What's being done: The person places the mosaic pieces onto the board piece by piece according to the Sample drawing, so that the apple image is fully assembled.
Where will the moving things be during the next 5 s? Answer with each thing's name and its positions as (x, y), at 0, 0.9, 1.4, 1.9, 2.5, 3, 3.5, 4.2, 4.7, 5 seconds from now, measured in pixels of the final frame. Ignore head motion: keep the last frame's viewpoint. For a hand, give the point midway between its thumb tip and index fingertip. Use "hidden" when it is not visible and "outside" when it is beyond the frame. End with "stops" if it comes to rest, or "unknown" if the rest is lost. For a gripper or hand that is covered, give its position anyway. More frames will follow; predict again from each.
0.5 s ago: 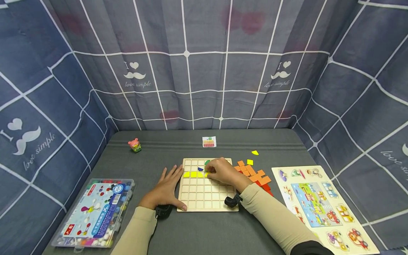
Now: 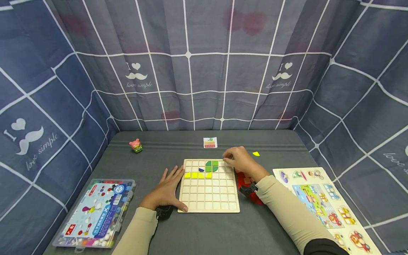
yellow square tile: (251, 163) (251, 163) (250, 161) (247, 160) (234, 161) (225, 166) (217, 174) stops
right hand: (222, 159) (251, 164) (251, 163) (247, 162) (235, 163) (225, 168) (216, 175) (214, 176) (217, 174) (228, 163)

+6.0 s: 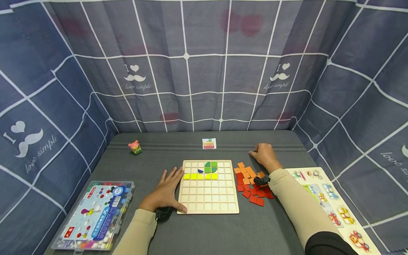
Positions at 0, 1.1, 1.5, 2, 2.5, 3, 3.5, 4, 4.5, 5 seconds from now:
yellow quarter-circle tile: hidden (251, 155) (247, 156) (239, 160) (228, 169) (223, 176) stops
right hand: (253, 153) (248, 154) (245, 156) (236, 160) (226, 170) (219, 178) (218, 179) (217, 179) (224, 172) (238, 164)

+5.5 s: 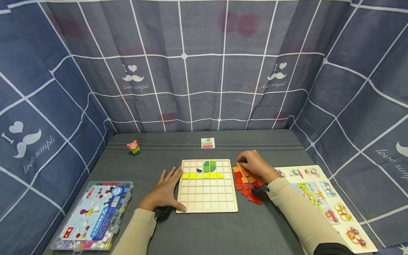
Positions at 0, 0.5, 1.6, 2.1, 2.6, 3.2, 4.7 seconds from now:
orange square tile: (239, 164) (239, 165) (237, 163) (225, 164) (195, 179) (185, 182) (185, 182)
right hand: (238, 164) (238, 165) (235, 164) (222, 165) (192, 180) (181, 186) (235, 171)

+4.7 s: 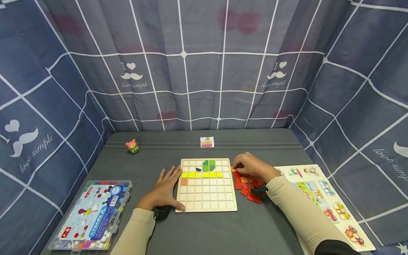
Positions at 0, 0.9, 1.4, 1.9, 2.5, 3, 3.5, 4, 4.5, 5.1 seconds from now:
orange square tile: (235, 169) (233, 167) (217, 169) (191, 182) stops
orange square tile: (241, 169) (241, 169) (241, 169) (241, 169) (241, 169) (241, 169) (241, 169) (240, 169) (238, 166) (222, 169)
right hand: (234, 170) (234, 170) (215, 171) (191, 185) (196, 180) (231, 167) (239, 169) (239, 170) (236, 167) (220, 170)

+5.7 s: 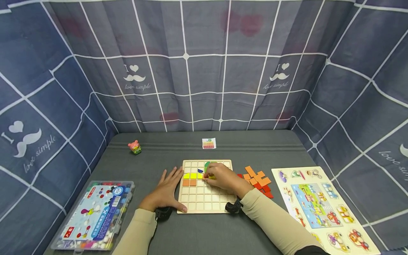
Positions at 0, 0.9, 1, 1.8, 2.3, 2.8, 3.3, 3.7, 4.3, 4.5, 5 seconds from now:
orange square tile: (249, 169) (249, 169) (249, 169) (249, 169) (248, 169) (247, 170) (246, 169) (236, 171) (211, 181) (208, 183) (207, 183)
right hand: (203, 181) (200, 188) (203, 186) (253, 169) (249, 171) (246, 172) (244, 171) (234, 172) (209, 184) (206, 186) (205, 188)

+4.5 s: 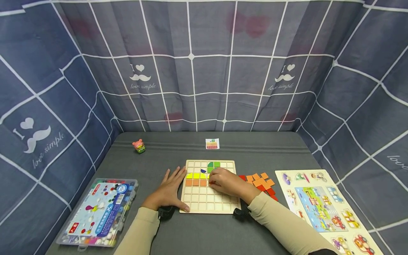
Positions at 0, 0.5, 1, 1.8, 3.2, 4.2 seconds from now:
orange square tile: (250, 178) (250, 178) (250, 178) (250, 178) (249, 178) (223, 181)
right hand: (208, 187) (207, 188) (208, 187) (238, 168) (249, 180) (221, 182)

